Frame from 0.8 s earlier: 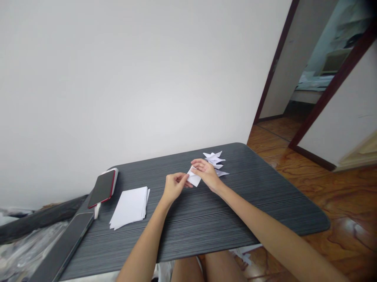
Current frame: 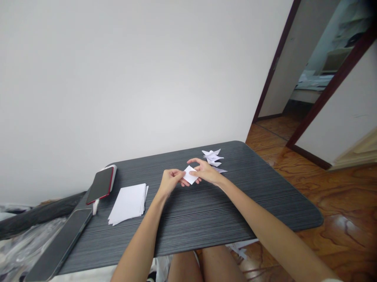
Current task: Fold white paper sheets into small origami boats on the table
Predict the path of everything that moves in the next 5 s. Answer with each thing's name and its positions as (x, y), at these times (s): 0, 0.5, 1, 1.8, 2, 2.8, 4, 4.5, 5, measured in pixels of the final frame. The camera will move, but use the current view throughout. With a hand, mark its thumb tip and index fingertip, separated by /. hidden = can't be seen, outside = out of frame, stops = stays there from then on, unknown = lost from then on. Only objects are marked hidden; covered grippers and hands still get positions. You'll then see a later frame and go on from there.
left hand: (188, 173)/(188, 177) (188, 174)/(189, 180) (180, 171)/(185, 163) (182, 169)/(186, 167) (182, 169)/(187, 172) (187, 172)/(188, 175) (187, 174)/(186, 180) (178, 168)/(182, 166) (182, 170)/(184, 167)
right hand: (189, 174)/(187, 164) (190, 176)/(185, 164) (194, 170)/(190, 161) (193, 170)/(186, 169) (194, 172)/(186, 171) (196, 174)/(188, 175) (189, 171)/(190, 173) (190, 165)/(190, 168) (186, 169)/(186, 168)

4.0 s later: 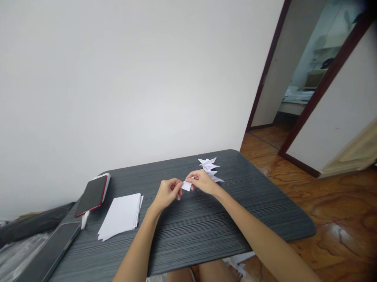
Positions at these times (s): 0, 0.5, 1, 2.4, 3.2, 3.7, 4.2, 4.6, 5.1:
folded white paper: (187, 186) (184, 180) (181, 180) (188, 206) (184, 187) (186, 187) (185, 181) stops
left hand: (183, 183)/(182, 189) (174, 177)/(178, 175) (179, 179)/(180, 176) (173, 179)/(174, 180) (185, 186)/(183, 181) (186, 192)/(188, 189) (187, 186)/(184, 176) (186, 184)/(185, 176) (184, 181)/(185, 175)
right hand: (185, 180)/(186, 183) (186, 174)/(187, 178) (183, 178)/(182, 177) (192, 217)/(182, 196) (188, 185)/(187, 184) (190, 188)/(187, 188) (187, 187)/(182, 175) (186, 182)/(181, 176) (189, 180)/(183, 174)

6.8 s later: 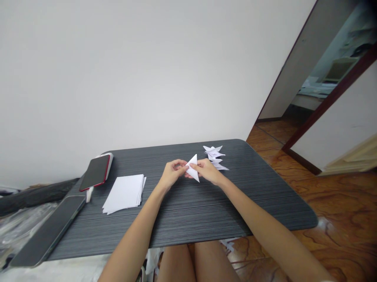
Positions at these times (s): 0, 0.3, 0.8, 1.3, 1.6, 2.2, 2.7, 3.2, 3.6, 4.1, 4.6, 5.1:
left hand: (189, 168)/(188, 166) (187, 166)/(185, 166) (188, 167)/(187, 167) (190, 169)/(191, 157) (192, 171)/(193, 160) (192, 168)/(192, 157) (192, 167)/(193, 157) (191, 166)/(194, 157) (190, 166)/(195, 156) (188, 165)/(190, 154) stops
right hand: (188, 165)/(187, 170) (189, 166)/(189, 169) (188, 168)/(190, 166) (191, 164)/(190, 163) (191, 165)/(188, 156) (192, 165)/(188, 157) (191, 165)/(189, 154) (191, 165)/(189, 154) (191, 165)/(188, 154) (197, 164)/(189, 155) (196, 161)/(190, 155) (194, 160)/(190, 154)

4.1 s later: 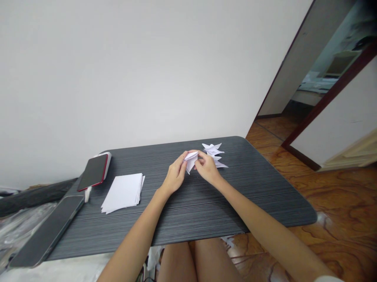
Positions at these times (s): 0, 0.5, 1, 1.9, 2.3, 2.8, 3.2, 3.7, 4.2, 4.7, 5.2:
folded white paper: (191, 161) (191, 162) (190, 161) (186, 159) (183, 157) (186, 157) (183, 154) (185, 155) (188, 158) (187, 158) (182, 156)
left hand: (187, 163)/(188, 152) (186, 163)/(186, 154) (187, 163)/(188, 154) (186, 164)/(185, 162) (185, 161)/(186, 159) (185, 161)/(187, 155) (179, 157)/(185, 156) (183, 161)/(185, 156) (186, 164)/(187, 156) (184, 162)/(185, 156) (181, 157)/(182, 156)
right hand: (196, 162)/(188, 153) (195, 159)/(188, 153) (192, 158)/(188, 152) (190, 160)/(192, 159) (190, 160)/(190, 159) (193, 158)/(190, 156) (192, 161)/(188, 160) (193, 161)/(189, 160) (192, 160)/(190, 160) (192, 165)/(186, 162) (186, 167)/(190, 157)

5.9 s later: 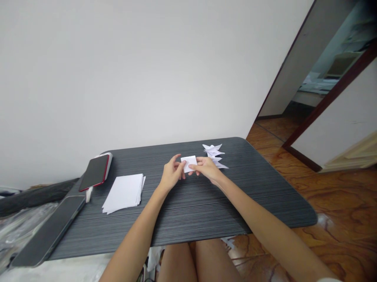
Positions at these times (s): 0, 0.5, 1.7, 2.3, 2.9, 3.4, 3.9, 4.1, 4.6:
left hand: (186, 163)/(184, 156) (189, 166)/(188, 172) (189, 169)/(191, 164) (187, 169)/(188, 165) (186, 163)/(187, 165) (185, 161)/(186, 163) (190, 166)/(190, 163) stops
right hand: (188, 167)/(187, 163) (192, 160)/(192, 167) (194, 164)/(191, 162) (193, 163)/(189, 162) (194, 160)/(189, 162) (194, 160)/(190, 161) (193, 162)/(190, 165) stops

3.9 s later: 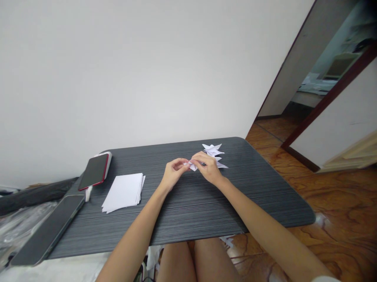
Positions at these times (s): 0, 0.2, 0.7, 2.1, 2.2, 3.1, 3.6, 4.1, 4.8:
left hand: (190, 166)/(189, 163) (189, 165)/(189, 163) (189, 166)/(189, 162) (188, 166)/(185, 166) (189, 166)/(186, 166) (189, 165)/(189, 158) (193, 168)/(194, 167) stops
right hand: (192, 161)/(189, 164) (193, 161)/(190, 163) (191, 162)/(190, 163) (193, 167)/(192, 163) (193, 166)/(192, 162) (193, 161)/(200, 160) (192, 164)/(198, 163) (194, 162)/(193, 157) (193, 166)/(192, 168)

